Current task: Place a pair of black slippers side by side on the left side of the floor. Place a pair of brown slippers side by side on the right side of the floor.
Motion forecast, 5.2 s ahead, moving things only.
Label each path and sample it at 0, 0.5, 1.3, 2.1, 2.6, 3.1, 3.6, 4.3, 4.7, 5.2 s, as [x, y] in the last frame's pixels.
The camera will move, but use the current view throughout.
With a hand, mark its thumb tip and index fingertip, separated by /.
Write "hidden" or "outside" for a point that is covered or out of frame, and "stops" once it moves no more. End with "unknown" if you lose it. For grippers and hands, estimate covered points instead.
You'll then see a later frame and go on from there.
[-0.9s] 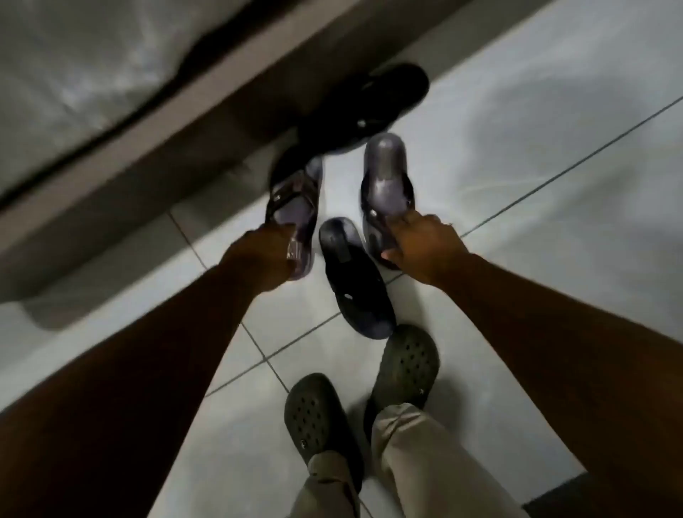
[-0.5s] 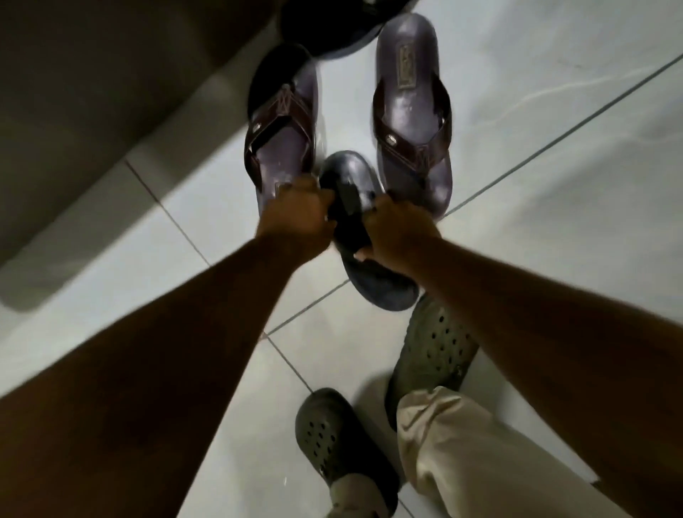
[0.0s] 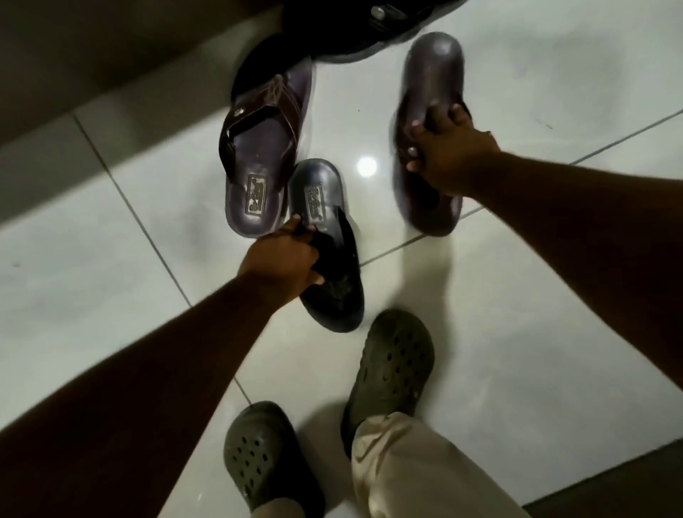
black slipper: [326, 246] [306, 246] [282, 251] [288, 263] stops
black slipper: [363, 21] outside [327, 210] [332, 224] stops
brown slipper: [266, 137] [266, 137] [266, 137] [224, 141] [396, 80] [389, 139] [477, 105] [481, 106] [528, 101] [491, 94]
brown slipper: [430, 133] [519, 125] [519, 125] [528, 125] [532, 99] [547, 37] [557, 15] [391, 74] [369, 117] [429, 128]
left hand: [320, 279]/[318, 254] [302, 274]/[303, 245] [288, 284]/[277, 248] [222, 113]/[219, 89] [427, 92]/[424, 83] [375, 146]/[387, 95] [482, 116]/[476, 84] [413, 137]/[387, 95] [399, 159]/[367, 133] [471, 175]/[449, 117]
right hand: [419, 164]/[427, 124] [396, 24]/outside [347, 213]/[336, 185] [490, 168]/[521, 109] [510, 142]/[525, 86] [537, 64]/[546, 28] [565, 40]/[559, 11] [439, 139]/[449, 71] [497, 137]/[496, 91] [463, 113]/[460, 88]

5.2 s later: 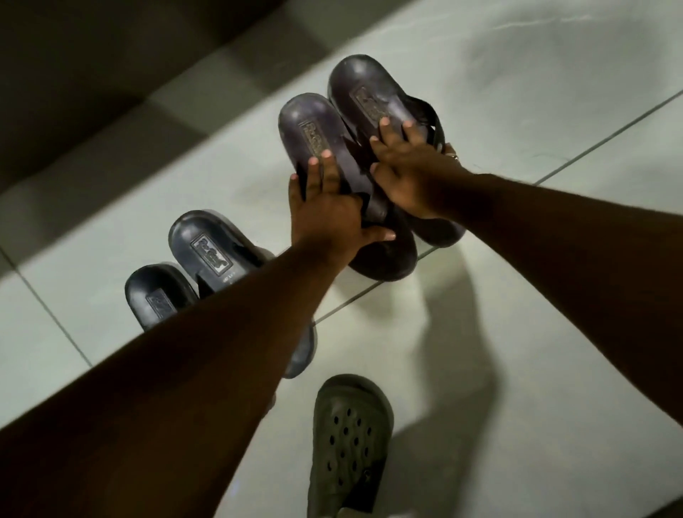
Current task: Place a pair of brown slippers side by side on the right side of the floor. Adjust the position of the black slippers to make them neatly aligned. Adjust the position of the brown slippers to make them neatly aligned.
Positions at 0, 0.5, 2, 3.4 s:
black slipper: [168, 305] [188, 345] outside hidden
black slipper: [227, 268] [185, 319] outside [107, 359]
brown slipper: [397, 147] [385, 165] hidden [428, 127]
brown slipper: [345, 186] [344, 192] [344, 192] [367, 177]
left hand: [390, 233]/[363, 173] [252, 396]/[192, 327] [5, 468]/[0, 412] [404, 220]/[396, 173]
right hand: [371, 170]/[372, 141] [255, 352]/[237, 304] [56, 433]/[43, 383] [457, 196]/[451, 149]

